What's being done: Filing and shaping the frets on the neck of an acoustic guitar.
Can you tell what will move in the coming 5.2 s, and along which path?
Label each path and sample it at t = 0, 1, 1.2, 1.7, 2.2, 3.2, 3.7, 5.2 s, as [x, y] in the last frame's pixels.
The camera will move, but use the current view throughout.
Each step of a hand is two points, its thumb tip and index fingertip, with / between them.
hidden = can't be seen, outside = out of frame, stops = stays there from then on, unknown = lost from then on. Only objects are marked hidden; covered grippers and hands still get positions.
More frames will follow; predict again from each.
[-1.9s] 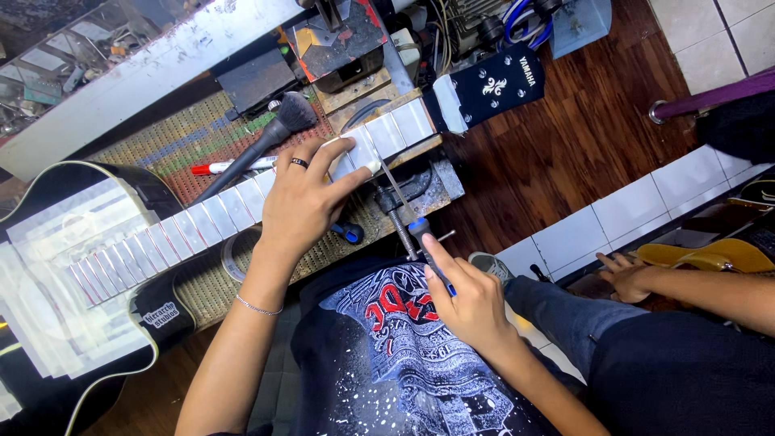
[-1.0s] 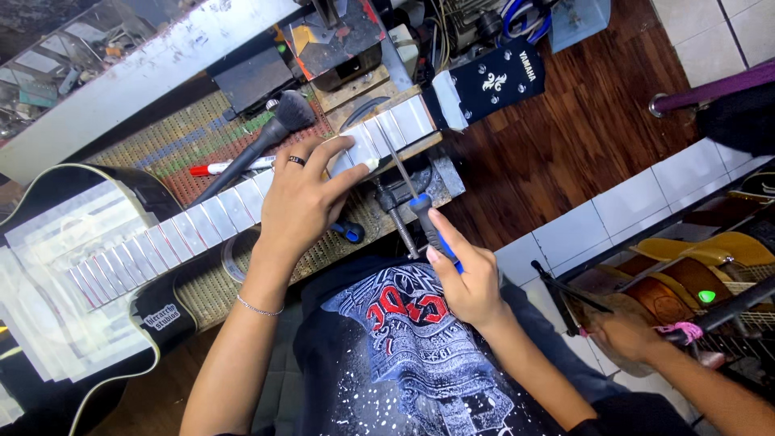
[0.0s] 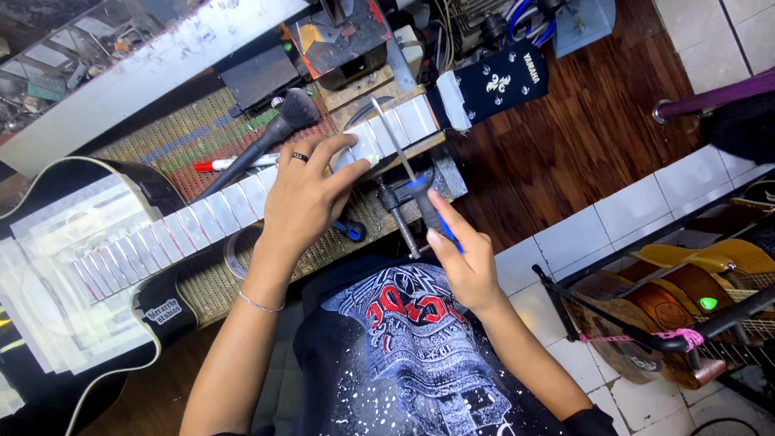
fret file with blue and grey handle: [417, 187] [423, 227] [410, 190] [411, 196] [411, 186] [440, 206] [425, 212] [415, 202]
left hand: [351, 176]/[364, 165] [355, 177]/[368, 165] [353, 173]/[367, 160] [353, 169]/[368, 158] [350, 170]/[365, 157] [355, 176]/[333, 120] [362, 169]/[330, 116] [369, 162]/[342, 120]
right hand: [435, 231]/[431, 194] [439, 274]/[433, 238] [435, 230]/[427, 194] [431, 238]/[426, 203] [437, 228]/[428, 190] [468, 249]/[455, 208] [454, 254]/[438, 212] [443, 240]/[429, 200]

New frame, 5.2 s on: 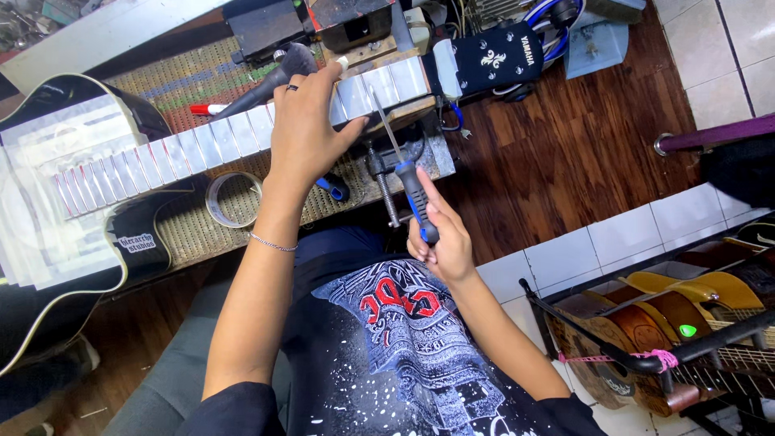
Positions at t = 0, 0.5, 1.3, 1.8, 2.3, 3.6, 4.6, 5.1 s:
fret file with blue and grey handle: [404, 167] [402, 167] [402, 159] [401, 162] [404, 168] [393, 154] [391, 161] [395, 176]
left hand: [364, 120]/[341, 72] [366, 121]/[343, 73] [364, 121]/[340, 70] [363, 124]/[340, 67] [363, 106]/[340, 65] [345, 124]/[357, 114] [344, 127]/[358, 116] [340, 131]/[356, 118]
right hand: [427, 207]/[419, 169] [422, 207]/[417, 169] [423, 199]/[416, 161] [423, 201]/[417, 164] [422, 211]/[417, 173] [404, 199]/[398, 157] [401, 210]/[397, 167] [402, 228]/[395, 194]

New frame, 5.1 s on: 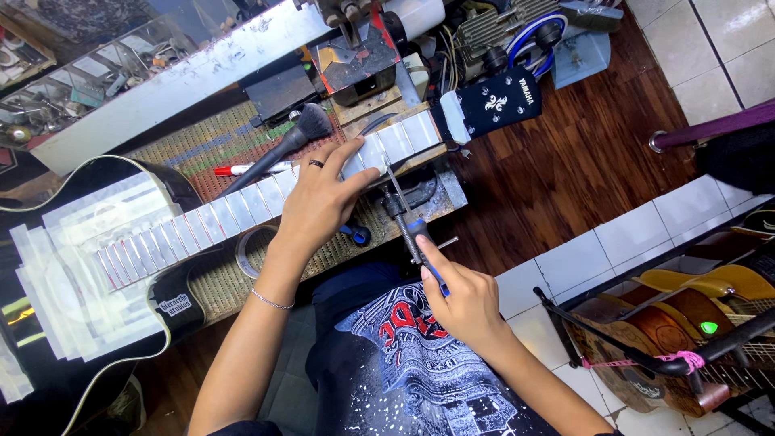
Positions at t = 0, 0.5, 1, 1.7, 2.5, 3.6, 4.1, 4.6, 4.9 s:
fret file with blue and grey handle: [415, 225] [414, 219] [412, 218] [412, 223] [443, 222] [436, 202] [423, 170] [427, 174] [432, 185]
left hand: [358, 186]/[373, 173] [361, 184]/[376, 175] [360, 183]/[367, 158] [361, 181]/[367, 160] [376, 172]/[396, 162] [377, 168]/[396, 146] [370, 176]/[393, 147] stops
right hand: [427, 273]/[417, 242] [425, 265]/[413, 236] [423, 262]/[420, 230] [421, 266]/[413, 236] [463, 264]/[454, 229] [456, 240]/[447, 203] [441, 213]/[433, 176] [447, 216]/[438, 182] [450, 231]/[442, 194]

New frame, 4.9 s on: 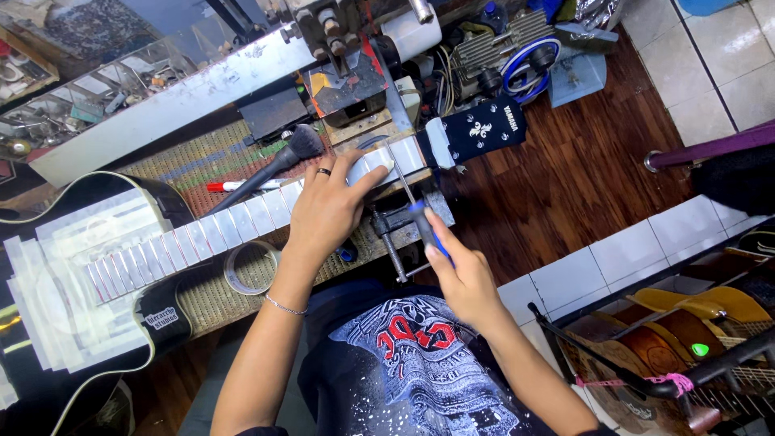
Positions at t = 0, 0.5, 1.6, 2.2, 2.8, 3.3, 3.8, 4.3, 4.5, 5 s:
fret file with blue and grey handle: [417, 208] [415, 201] [424, 233] [410, 203] [417, 222] [421, 236] [419, 224] [411, 208] [419, 227] [421, 232]
right hand: [432, 254]/[426, 217] [437, 237]/[426, 204] [442, 277]/[437, 240] [417, 246]/[414, 209] [426, 270]/[421, 230] [431, 281]/[432, 244] [428, 271]/[426, 232] [421, 253]/[419, 215] [432, 273]/[428, 234] [434, 279]/[430, 241]

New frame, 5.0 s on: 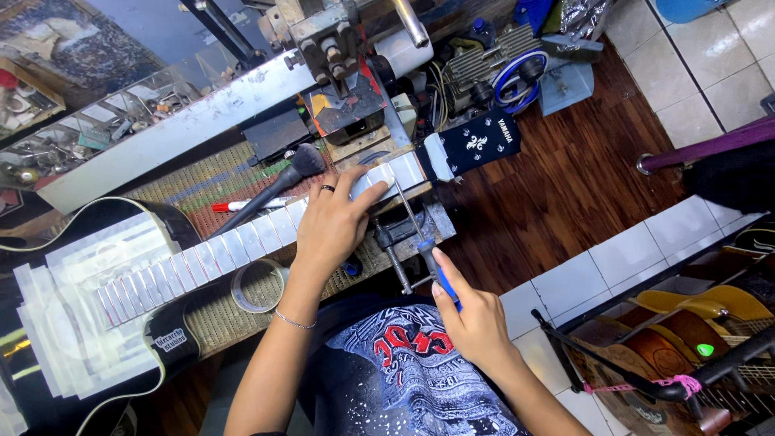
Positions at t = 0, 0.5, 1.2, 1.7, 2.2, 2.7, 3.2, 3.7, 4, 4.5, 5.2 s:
fret file with blue and grey handle: [425, 245] [423, 240] [412, 218] [411, 210] [412, 213] [426, 196] [431, 256] [430, 255] [422, 231] [429, 249] [428, 249]
right hand: [440, 290]/[434, 253] [434, 282]/[429, 244] [422, 259]/[419, 221] [422, 252]/[417, 212] [424, 256]/[420, 218] [436, 242]/[432, 205] [441, 298]/[441, 266] [444, 299]/[442, 265] [435, 274]/[432, 238] [443, 291]/[441, 257] [436, 292]/[436, 263]

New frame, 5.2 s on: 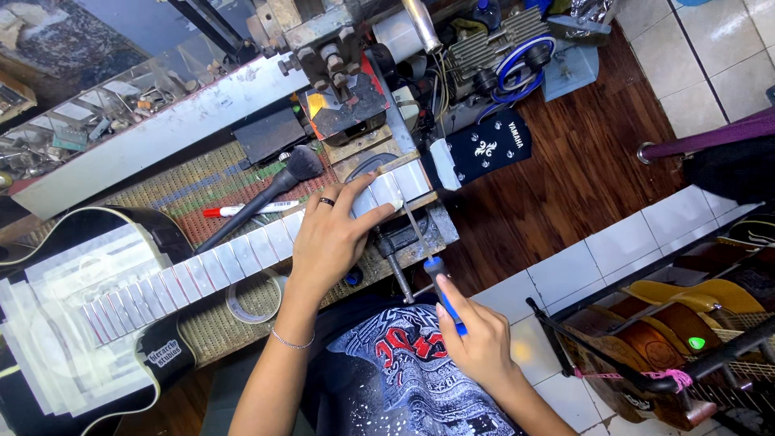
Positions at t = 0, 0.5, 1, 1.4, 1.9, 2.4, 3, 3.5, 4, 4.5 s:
fret file with blue and grey handle: [432, 264] [434, 263] [438, 262] [430, 257] [439, 270] [437, 262] [438, 262] [434, 246] [433, 237] [425, 221]
right hand: [440, 308]/[441, 279] [443, 304]/[436, 279] [459, 302]/[452, 266] [444, 299]/[440, 264] [460, 308]/[452, 273] [463, 299]/[452, 264] [462, 300]/[452, 263] [461, 284]/[449, 248] [461, 276]/[447, 240] [450, 258]/[437, 225]

